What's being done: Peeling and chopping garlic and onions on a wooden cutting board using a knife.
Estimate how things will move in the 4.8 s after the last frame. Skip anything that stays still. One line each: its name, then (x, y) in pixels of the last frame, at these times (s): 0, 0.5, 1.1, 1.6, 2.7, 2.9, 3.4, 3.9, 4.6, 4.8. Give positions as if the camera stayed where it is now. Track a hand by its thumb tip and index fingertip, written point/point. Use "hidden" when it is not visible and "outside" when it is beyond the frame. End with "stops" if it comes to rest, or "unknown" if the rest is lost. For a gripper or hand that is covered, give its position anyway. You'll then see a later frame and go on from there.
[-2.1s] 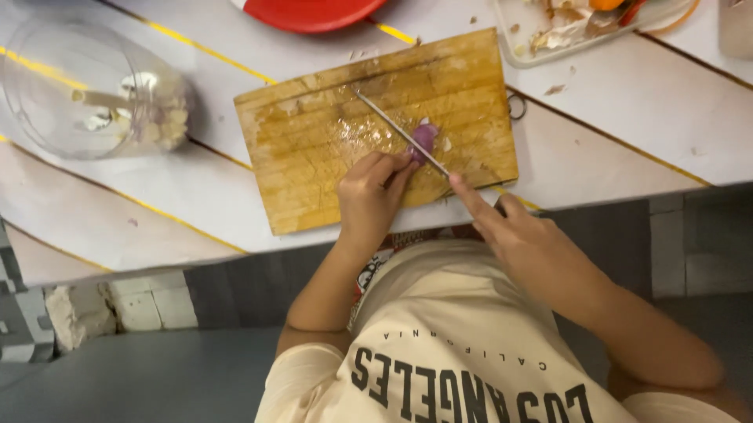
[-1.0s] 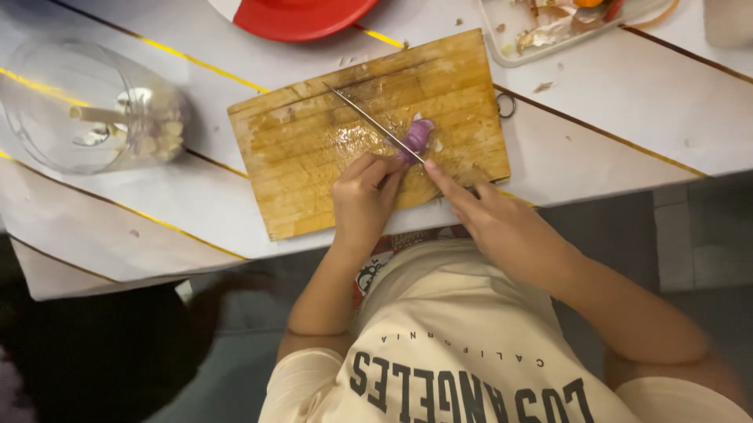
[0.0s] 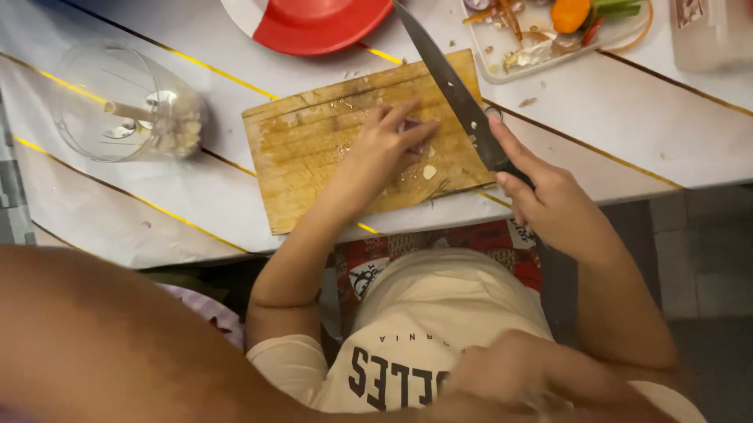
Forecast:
black-handled kitchen knife: (468, 112) (482, 118) (517, 94) (524, 71) (526, 92) (529, 92) (533, 87) (528, 80) (526, 89) (524, 84)
sliced purple shallot: (412, 132) (417, 136) (396, 114) (82, 71) (172, 118) stops
left hand: (412, 157)/(433, 127) (414, 149)/(417, 149) (390, 141)/(406, 136) (120, 59)/(112, 73) (384, 127)/(384, 101) (405, 135)/(407, 124) (447, 157)/(442, 149) (422, 161)/(428, 156) (99, 113)/(93, 94) (274, 150)/(275, 139)
right hand: (502, 175)/(490, 120) (500, 179)/(500, 117) (518, 140)/(540, 76) (523, 141)/(548, 78) (525, 143)/(550, 78) (528, 146)/(554, 78) (529, 146)/(556, 77) (527, 139)/(551, 74) (524, 146)/(550, 79) (527, 145)/(552, 80)

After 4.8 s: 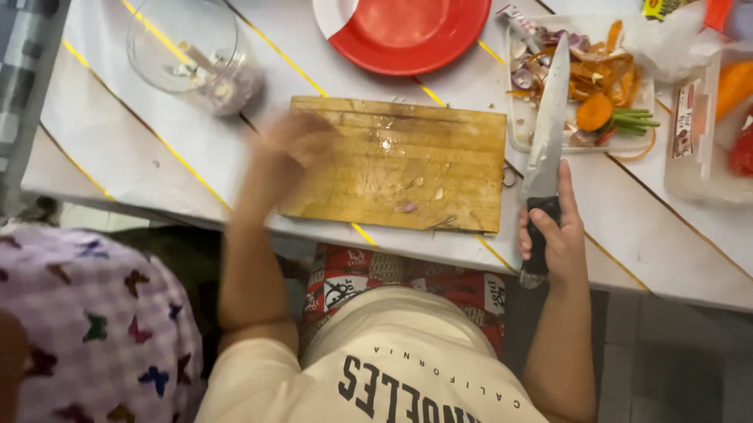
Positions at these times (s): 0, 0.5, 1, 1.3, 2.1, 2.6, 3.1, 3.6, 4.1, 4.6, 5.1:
black-handled kitchen knife: (545, 160) (544, 160) (556, 171) (549, 162) (541, 156) (540, 158) (542, 156) (497, 175) (464, 195) (460, 194) (448, 183)
small purple shallot piece: hidden hidden hidden hidden hidden hidden (358, 56) (426, 159) (428, 155) stops
left hand: (322, 138)/(327, 130) (383, 175)/(382, 174) (244, 57)/(253, 39) (137, 51)/(108, 15) (210, 60)/(211, 67) (209, 66)/(209, 69) (368, 69)/(363, 65) (427, 171)/(427, 154) (427, 163)/(420, 163) (428, 157)/(425, 151) (427, 159)/(422, 158)
right hand: (534, 210)/(567, 164) (533, 211)/(565, 164) (541, 212)/(571, 167) (532, 210)/(570, 161) (534, 204)/(563, 155) (536, 205)/(564, 154) (537, 204)/(564, 153) (502, 232)/(518, 181) (485, 256)/(483, 208) (481, 262)/(479, 211) (471, 244)/(461, 196)

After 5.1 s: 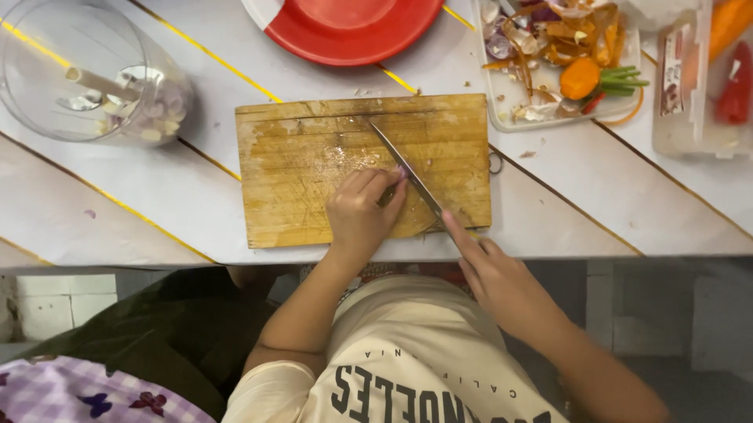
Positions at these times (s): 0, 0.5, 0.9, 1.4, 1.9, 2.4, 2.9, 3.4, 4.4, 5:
black-handled kitchen knife: (431, 202) (433, 203) (426, 202) (459, 181) (463, 185) (480, 194) (482, 194) (477, 188) (498, 210) (457, 237)
small purple shallot piece: (401, 172) (402, 172) (408, 167) (416, 162) hidden hidden hidden hidden hidden hidden
left hand: (404, 180)/(399, 181) (403, 184)/(399, 183) (402, 186)/(398, 189) (410, 175)/(409, 165) (424, 174)/(426, 168) (292, 119)/(303, 99) (84, 70)/(77, 68) (382, 196)/(399, 168) (391, 196)/(392, 153) (399, 179)/(402, 164)
right hand: (464, 265)/(446, 215) (468, 270)/(452, 217) (459, 262)/(439, 213) (483, 243)/(474, 184) (488, 248)/(486, 196) (489, 250)/(495, 192) (491, 249)/(498, 187) (491, 250)/(498, 194) (517, 268)/(511, 210) (468, 287)/(462, 228)

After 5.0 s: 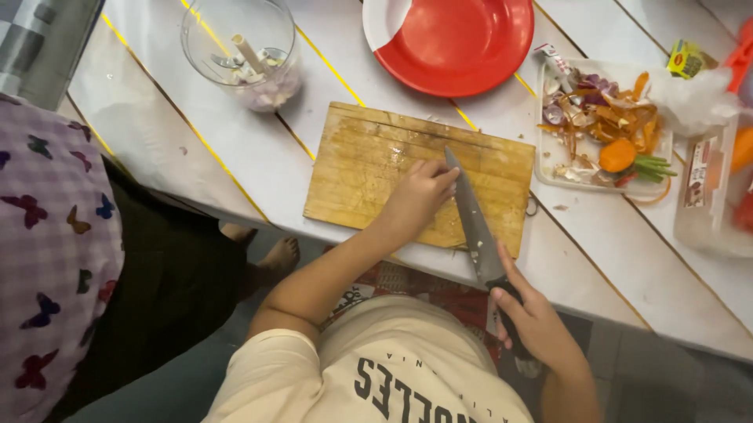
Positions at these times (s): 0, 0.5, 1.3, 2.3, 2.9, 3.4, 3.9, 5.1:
black-handled kitchen knife: (486, 254) (427, 198) (306, 81) (490, 142) stops
peeled carrot: (742, 148) (742, 148) (742, 148) (742, 148) (742, 148) (742, 148) (742, 148) outside
red pepper: (745, 209) (745, 209) (745, 209) hidden (744, 185) (727, 200) (748, 196) (736, 215)
left hand: (451, 187)/(457, 175) (377, 128)/(379, 115) (249, 70)/(243, 65) (404, 79)/(422, 62) (404, 91)/(423, 79) (393, 105)/(407, 97) (398, 110)/(408, 105) (404, 113)/(416, 103)
right hand: (493, 289)/(497, 240) (435, 238)/(430, 180) (342, 137)/(316, 99) outside (727, 183)/outside (721, 186)/(740, 194) (729, 174)/(732, 198) outside

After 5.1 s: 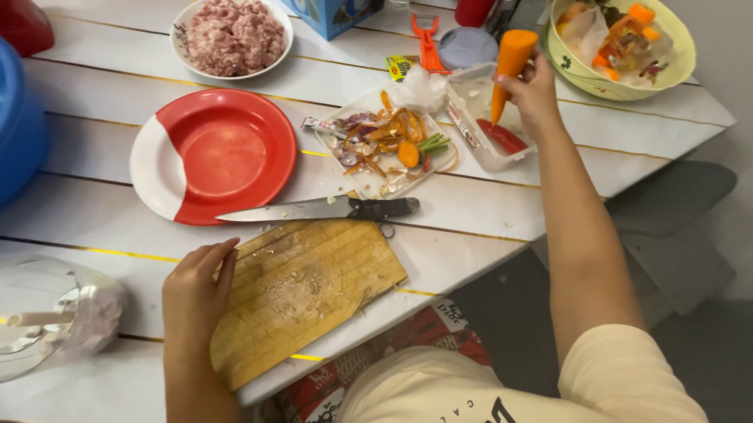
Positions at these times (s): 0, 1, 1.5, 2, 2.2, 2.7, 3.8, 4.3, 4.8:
black-handled kitchen knife: (322, 209) (322, 209) (322, 209) (322, 209) (322, 209) (322, 209) (326, 214) (337, 279) (341, 283)
peeled carrot: (509, 68) hidden hidden hidden hidden (496, 122) stops
peeled garlic clove: hidden hidden hidden hidden (442, 106) hidden (217, 281) stops
peeled garlic clove: hidden hidden hidden hidden hidden hidden (289, 284) (301, 282) (312, 280)
left hand: (232, 254)/(236, 240) (214, 273)/(221, 256) outside (196, 271)/(201, 260) (200, 266)/(202, 254) (165, 267)/(166, 257) (290, 306)/(286, 293) (314, 284)/(310, 283) (322, 286)/(315, 285)
right hand: (496, 79)/(517, 51) (457, 104)/(462, 98) (444, 123)/(441, 112) (481, 95)/(473, 79) (442, 119)/(439, 99) (213, 307)/(200, 301) (356, 229)/(334, 209) (376, 305)/(350, 280) (383, 308)/(350, 282)

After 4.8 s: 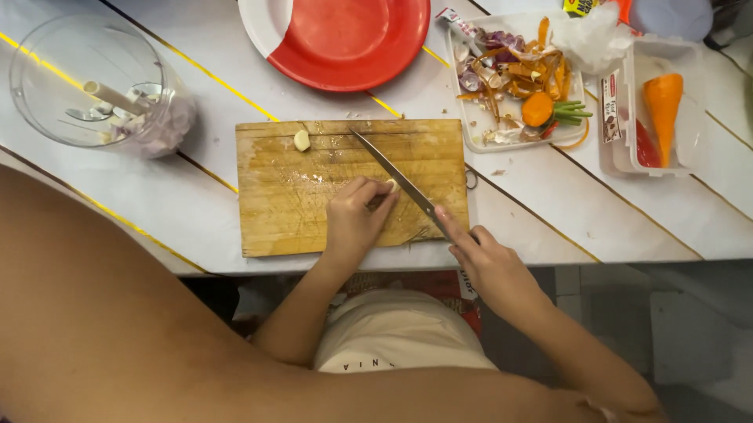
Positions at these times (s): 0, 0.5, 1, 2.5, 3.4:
black-handled kitchen knife: (424, 204) (412, 192) (408, 183) (401, 184) (407, 197)
right hand: (453, 249)/(435, 208) (447, 240)/(428, 197) (447, 236)/(424, 192) (431, 232)/(412, 188) (436, 246)/(418, 200)

